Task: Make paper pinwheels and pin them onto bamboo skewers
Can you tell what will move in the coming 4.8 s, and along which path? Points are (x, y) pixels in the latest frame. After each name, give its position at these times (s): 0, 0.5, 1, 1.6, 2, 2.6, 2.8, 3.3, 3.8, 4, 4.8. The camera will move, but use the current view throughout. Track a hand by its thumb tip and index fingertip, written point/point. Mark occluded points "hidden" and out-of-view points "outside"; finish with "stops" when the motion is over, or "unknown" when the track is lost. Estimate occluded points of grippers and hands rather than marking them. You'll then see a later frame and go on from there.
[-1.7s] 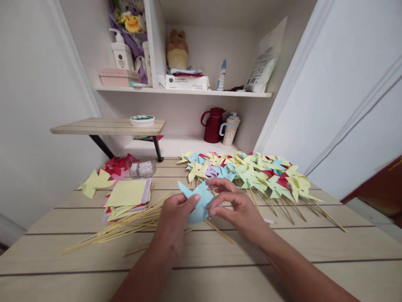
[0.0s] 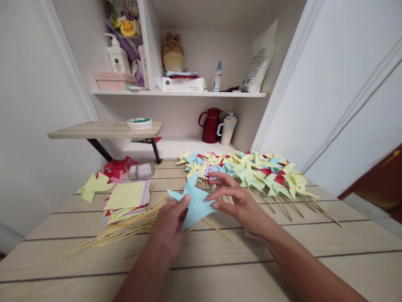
light blue paper pinwheel: (194, 202) (194, 202) (199, 202) (202, 204) (205, 205) (199, 199) (201, 200) (203, 201) (207, 200) (205, 202) (204, 201)
left hand: (196, 195)/(197, 197) (196, 194)/(197, 197) (204, 199)/(204, 204) (206, 201)/(205, 207) (210, 202)/(207, 201) (202, 199)/(199, 203) (205, 202)/(201, 200) (207, 201)/(202, 198) (197, 201)/(186, 185) (205, 207)/(199, 199) (208, 206)/(207, 204)
right hand: (213, 204)/(208, 202) (212, 203)/(206, 204) (207, 208)/(207, 211) (210, 207)/(212, 210) (208, 206)/(213, 211) (204, 206)/(203, 184) (204, 206)/(203, 196) (206, 203)/(206, 204) (214, 198)/(211, 198) (213, 204)/(208, 202) (212, 203)/(209, 197)

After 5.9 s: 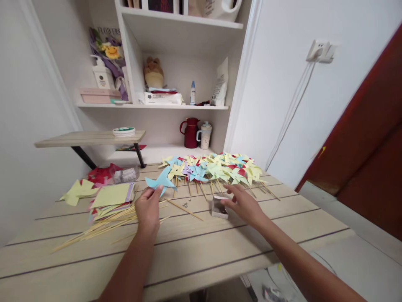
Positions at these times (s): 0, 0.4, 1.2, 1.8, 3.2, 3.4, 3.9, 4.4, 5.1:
small clear plastic pin box: (220, 206) (223, 198) (249, 193) (223, 193) (219, 192) stops
right hand: (224, 201)/(222, 189) (222, 192)/(228, 199) (248, 189)/(258, 194) (224, 189)/(231, 194) (193, 204)/(191, 208) (194, 209)/(192, 211) (195, 202)/(195, 206) (197, 203)/(195, 204) (196, 212)/(196, 213)

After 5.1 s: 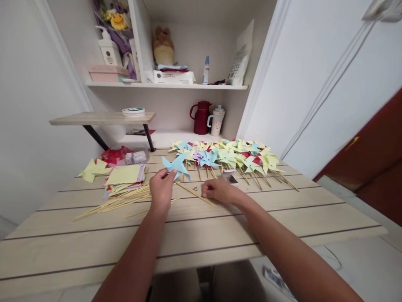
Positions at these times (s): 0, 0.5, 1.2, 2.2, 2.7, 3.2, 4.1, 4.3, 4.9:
light blue paper pinwheel: (177, 166) (176, 165) (177, 166) (197, 175) (199, 173) (199, 174) (179, 169) stops
left hand: (177, 170)/(176, 170) (178, 169)/(175, 168) (180, 170)/(178, 169) (201, 179)/(199, 176) (200, 179)/(196, 177) (201, 178)/(199, 175) (181, 170)/(178, 172) stops
right hand: (206, 196)/(205, 196) (205, 193)/(204, 195) (202, 179)/(200, 179) (201, 178)/(205, 181) (204, 175)/(208, 179) (204, 176)/(207, 180) (204, 193)/(202, 196) stops

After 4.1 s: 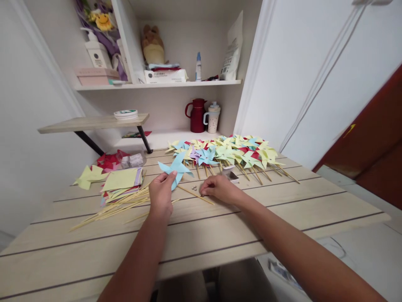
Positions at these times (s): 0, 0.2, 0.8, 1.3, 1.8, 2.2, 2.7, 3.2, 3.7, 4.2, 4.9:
light blue paper pinwheel: (176, 169) (175, 169) (174, 169) (174, 169) (174, 169) (174, 169) (175, 169) (176, 169) (191, 170) (193, 172) (194, 174)
small metal pin: hidden hidden hidden hidden hidden hidden (199, 196) (200, 180) (197, 178) stops
left hand: (179, 171)/(176, 173) (179, 171)/(176, 172) (178, 171)/(175, 173) (177, 172)/(174, 172) (176, 171)/(174, 173) (176, 171)/(174, 173) (177, 172)/(176, 173) (178, 172)/(177, 174) (188, 174)/(187, 174) (191, 175)/(191, 175) (193, 175)/(194, 174)
right hand: (204, 193)/(202, 196) (204, 191)/(202, 195) (204, 191)/(202, 194) (204, 197)/(201, 195) (204, 197)/(201, 196) (204, 197)/(202, 196) (203, 197)/(201, 197) (201, 179)/(202, 182) (197, 178)/(197, 179) stops

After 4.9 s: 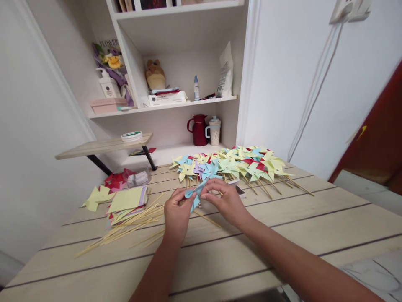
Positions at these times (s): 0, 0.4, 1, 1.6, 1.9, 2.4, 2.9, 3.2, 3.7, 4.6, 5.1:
light blue paper pinwheel: (197, 192) (198, 194) (198, 193) (200, 192) (199, 193) (198, 191) (200, 194) (201, 194) (200, 191) (207, 201) (210, 200)
left hand: (196, 193)/(198, 192) (198, 194)/(199, 191) (199, 194)/(198, 191) (197, 193)/(199, 189) (197, 193)/(198, 189) (196, 192)/(196, 187) (199, 193)/(199, 186) (198, 195)/(201, 187) (197, 190)/(197, 184) (197, 199)/(201, 196) (195, 201)/(205, 198)
right hand: (201, 195)/(201, 197) (202, 195)/(201, 199) (202, 193)/(204, 196) (202, 192)/(207, 172) (201, 192)/(202, 192) (200, 190)/(199, 189) (201, 192)/(199, 189) (201, 192)/(200, 188) (200, 188)/(199, 188) (207, 193)/(206, 197) (208, 194)/(203, 197)

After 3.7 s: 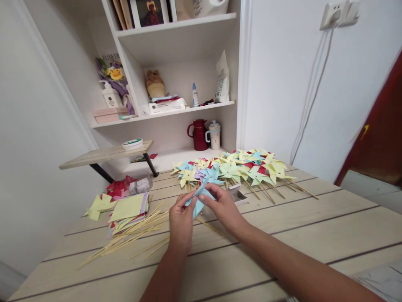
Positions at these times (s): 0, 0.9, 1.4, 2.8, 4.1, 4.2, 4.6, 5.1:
light blue paper pinwheel: (200, 198) (208, 208) (210, 207) (214, 196) (216, 192) (216, 192) (215, 193) (214, 189)
left hand: (198, 197)/(197, 191) (197, 206)/(201, 204) (195, 209)/(205, 205) (139, 244)/(143, 241) (155, 221)/(159, 222) (163, 215)/(165, 218) (167, 212)/(171, 216) (173, 205)/(176, 208)
right hand: (201, 195)/(199, 195) (207, 200)/(206, 204) (208, 201)/(203, 204) (217, 193)/(215, 194) (220, 191)/(219, 189) (220, 191)/(219, 189) (219, 191)/(217, 190) (214, 190)/(216, 186)

